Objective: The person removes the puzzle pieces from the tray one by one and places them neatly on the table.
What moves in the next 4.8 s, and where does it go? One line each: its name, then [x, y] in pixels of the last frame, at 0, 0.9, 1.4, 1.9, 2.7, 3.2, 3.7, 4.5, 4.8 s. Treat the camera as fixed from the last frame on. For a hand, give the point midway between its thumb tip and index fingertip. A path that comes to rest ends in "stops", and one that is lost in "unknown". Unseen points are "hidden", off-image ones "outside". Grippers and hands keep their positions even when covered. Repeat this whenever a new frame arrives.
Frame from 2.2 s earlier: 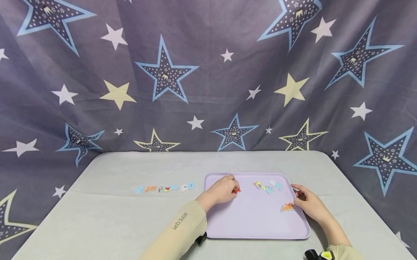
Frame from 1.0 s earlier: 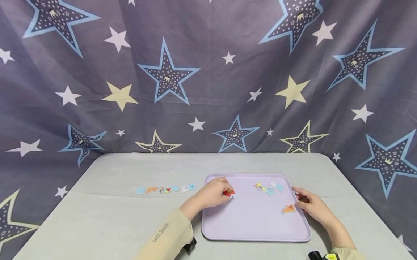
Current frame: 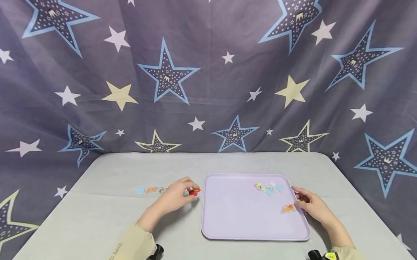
red puzzle piece: [194, 191] [187, 206] stops
left hand: [195, 193] [186, 207] [187, 206] [206, 199] [249, 209] [269, 212] [279, 209] stops

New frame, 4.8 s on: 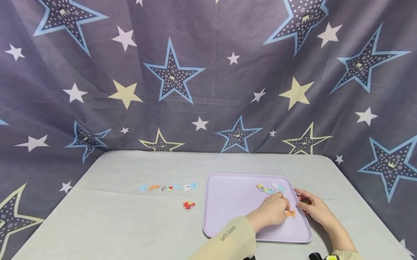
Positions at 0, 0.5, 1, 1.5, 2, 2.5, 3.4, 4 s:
orange puzzle piece: [290, 214] [289, 217] [288, 219] [287, 219] [286, 222] [285, 222] [278, 218] [258, 209]
left hand: [281, 212] [282, 214] [282, 218] [279, 217] [279, 224] [278, 221] [270, 216] [252, 208]

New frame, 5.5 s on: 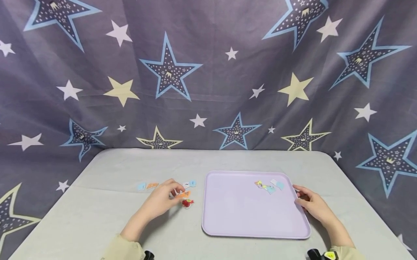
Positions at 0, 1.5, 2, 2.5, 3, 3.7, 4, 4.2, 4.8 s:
orange puzzle piece: [182, 195] [173, 200] stops
left hand: [181, 194] [174, 196] [199, 189] [227, 184] [249, 186] [261, 188] [259, 191] [257, 191] [254, 193]

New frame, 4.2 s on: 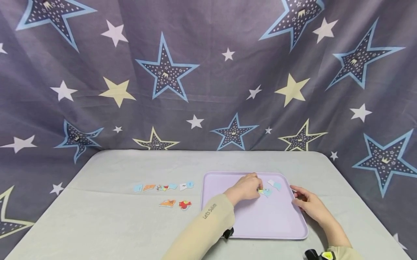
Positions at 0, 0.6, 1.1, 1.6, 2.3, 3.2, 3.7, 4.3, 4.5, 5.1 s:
yellow and blue puzzle piece: [262, 191] [260, 193] [258, 195] [250, 195] [225, 193] [186, 191] [164, 196] [148, 201] stops
left hand: [255, 192] [252, 193] [251, 194] [243, 194] [220, 193] [182, 192] [160, 195] [144, 200] stops

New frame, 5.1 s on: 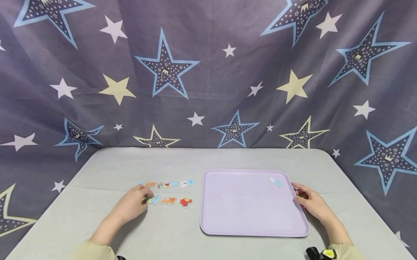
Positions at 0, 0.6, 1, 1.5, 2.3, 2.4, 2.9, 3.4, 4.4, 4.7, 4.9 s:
left hand: [146, 200] [176, 190] [199, 188] [227, 191] [264, 193] [266, 192] [270, 183] [271, 185] [267, 189] stops

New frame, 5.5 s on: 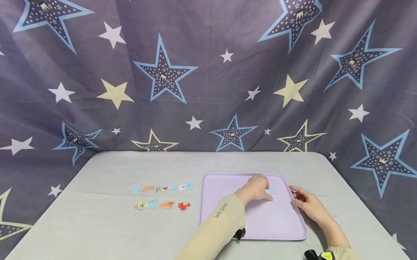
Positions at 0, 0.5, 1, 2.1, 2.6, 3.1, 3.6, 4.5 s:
white and blue puzzle piece: [270, 190] [272, 194] [268, 191] [238, 194] [218, 195] [198, 196] [179, 198] [136, 204]
left hand: [265, 194] [264, 195] [262, 190] [234, 193] [214, 195] [195, 196] [176, 198] [134, 203]

